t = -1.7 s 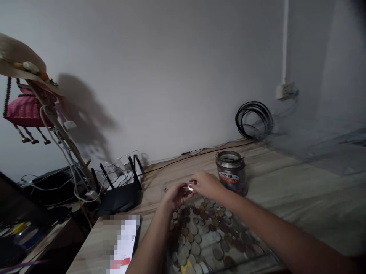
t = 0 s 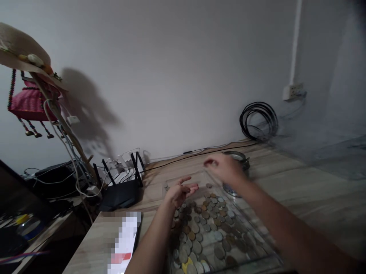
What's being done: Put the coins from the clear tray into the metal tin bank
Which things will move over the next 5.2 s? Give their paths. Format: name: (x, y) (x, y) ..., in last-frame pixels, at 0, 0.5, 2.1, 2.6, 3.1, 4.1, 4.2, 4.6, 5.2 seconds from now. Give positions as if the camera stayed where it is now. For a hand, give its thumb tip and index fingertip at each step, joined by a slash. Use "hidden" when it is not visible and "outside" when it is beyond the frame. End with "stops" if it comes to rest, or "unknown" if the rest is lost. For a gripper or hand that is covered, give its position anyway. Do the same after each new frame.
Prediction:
handful of coins: hidden hidden (200, 218) (211, 228) (222, 235) (224, 235) (213, 227) (210, 232) (192, 191)
left hand: (191, 190)/(190, 176) (181, 176)/(190, 179) (208, 232)/(201, 210) (214, 240)/(211, 232) (228, 254)/(232, 247) (221, 237)/(225, 235) (213, 228)/(217, 225) (214, 227)/(215, 229) (191, 181)/(200, 184)
right hand: (209, 165)/(207, 166) (220, 155)/(217, 154) (211, 230)/(205, 216) unknown

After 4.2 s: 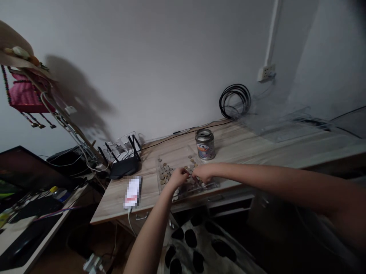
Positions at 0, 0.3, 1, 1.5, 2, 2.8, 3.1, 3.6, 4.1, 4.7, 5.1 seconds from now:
handful of coins: (188, 177) (184, 178) (176, 159) (169, 155) (172, 158) (174, 158) stops
silver coin: hidden hidden hidden hidden hidden (176, 154) (177, 153) (202, 132) hidden hidden hidden
left hand: (187, 177)/(190, 176) (186, 175)/(187, 176) (175, 153)/(181, 154) (172, 151)/(173, 150) (177, 152)/(178, 149) (177, 155)/(177, 152) (178, 156)/(179, 152) (178, 155)/(179, 153) (173, 148)/(183, 154) (175, 153)/(180, 153) (173, 151)/(178, 152)
right hand: (205, 184)/(200, 184) (204, 185)/(202, 185) (174, 155)/(177, 159) (201, 131)/(202, 132) (175, 152)/(174, 154) (204, 130)/(203, 129) (179, 152)/(178, 153) (203, 131)/(202, 131) (189, 139)/(187, 139) (196, 131)/(196, 132) (205, 131)/(205, 132)

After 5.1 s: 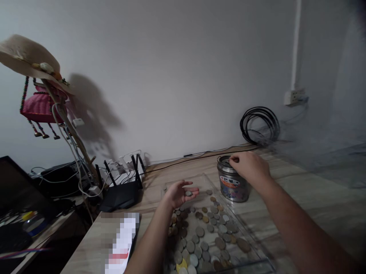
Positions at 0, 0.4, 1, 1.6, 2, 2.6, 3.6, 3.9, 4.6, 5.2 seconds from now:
left hand: (185, 181)/(192, 183) (183, 178)/(192, 183) (184, 180)/(192, 183) (181, 176)/(192, 182) (179, 173)/(192, 179) (186, 178)/(196, 184) (192, 213)/(188, 206) (184, 232)/(184, 225) (174, 237)/(177, 244) (178, 255)/(184, 251)
right hand: (232, 159)/(231, 160) (189, 198)/(187, 197) (228, 158)/(229, 159) (230, 159)/(227, 157) (211, 165)/(208, 164) (229, 157)/(229, 159) (197, 222)/(194, 210) (199, 254)/(197, 240) unknown

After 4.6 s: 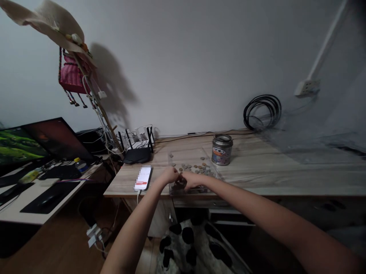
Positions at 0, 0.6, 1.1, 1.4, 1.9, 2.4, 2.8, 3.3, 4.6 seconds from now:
handful of coins: (180, 180) (183, 182) (183, 183) (182, 179) (181, 172) (168, 169) (169, 172) (177, 171) (185, 155)
left hand: (177, 175)/(178, 179) (179, 183)/(182, 182) (179, 191)/(185, 190) (181, 191)/(184, 191) (183, 165)/(186, 168) (169, 164)/(167, 164) (169, 167)/(168, 166) (175, 166)/(176, 165) (188, 148)/(189, 153)

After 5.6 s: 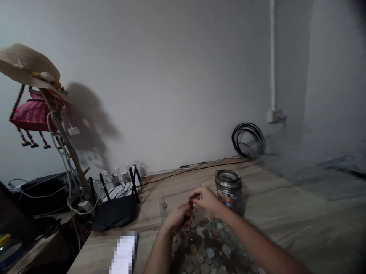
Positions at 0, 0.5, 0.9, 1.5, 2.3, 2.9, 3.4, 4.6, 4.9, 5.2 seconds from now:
handful of coins: (188, 216) (186, 212) (187, 211) (184, 210) (185, 213) (179, 206) (183, 208) (185, 211) stops
gold coin: hidden (189, 205) (189, 202) (226, 174) hidden hidden hidden hidden hidden hidden
left hand: (192, 205)/(195, 210) (190, 203)/(192, 205) (190, 200)/(192, 206) (187, 200)/(191, 202) (189, 201)/(193, 204) (180, 206)/(181, 197) (185, 213)/(189, 200) (189, 202)/(191, 206) (187, 203)/(190, 206) (191, 205)/(193, 210)
right hand: (194, 198)/(190, 198) (229, 172)/(225, 172) (188, 203)/(187, 205) (231, 173)/(227, 171) (194, 200)/(190, 202) (231, 173)/(227, 173) (191, 209)/(187, 209) (229, 172)/(227, 172) (207, 180)/(204, 179) (189, 207)/(185, 206)

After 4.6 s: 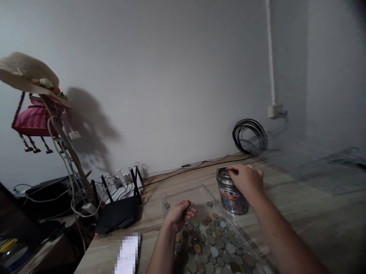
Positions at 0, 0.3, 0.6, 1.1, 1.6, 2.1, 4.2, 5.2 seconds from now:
left hand: (191, 201)/(193, 205) (189, 202)/(192, 205) (193, 204)/(195, 209) (191, 209)/(195, 203) (190, 202)/(191, 205) (190, 201)/(191, 204) (186, 202)/(191, 198) (180, 192)/(195, 194)
right hand: (231, 170)/(228, 170) (208, 178)/(205, 177) (191, 206)/(187, 205) (222, 171)/(219, 170) (224, 169)/(222, 167) (190, 205)/(190, 205) (215, 175)/(214, 174) (200, 189)/(197, 191)

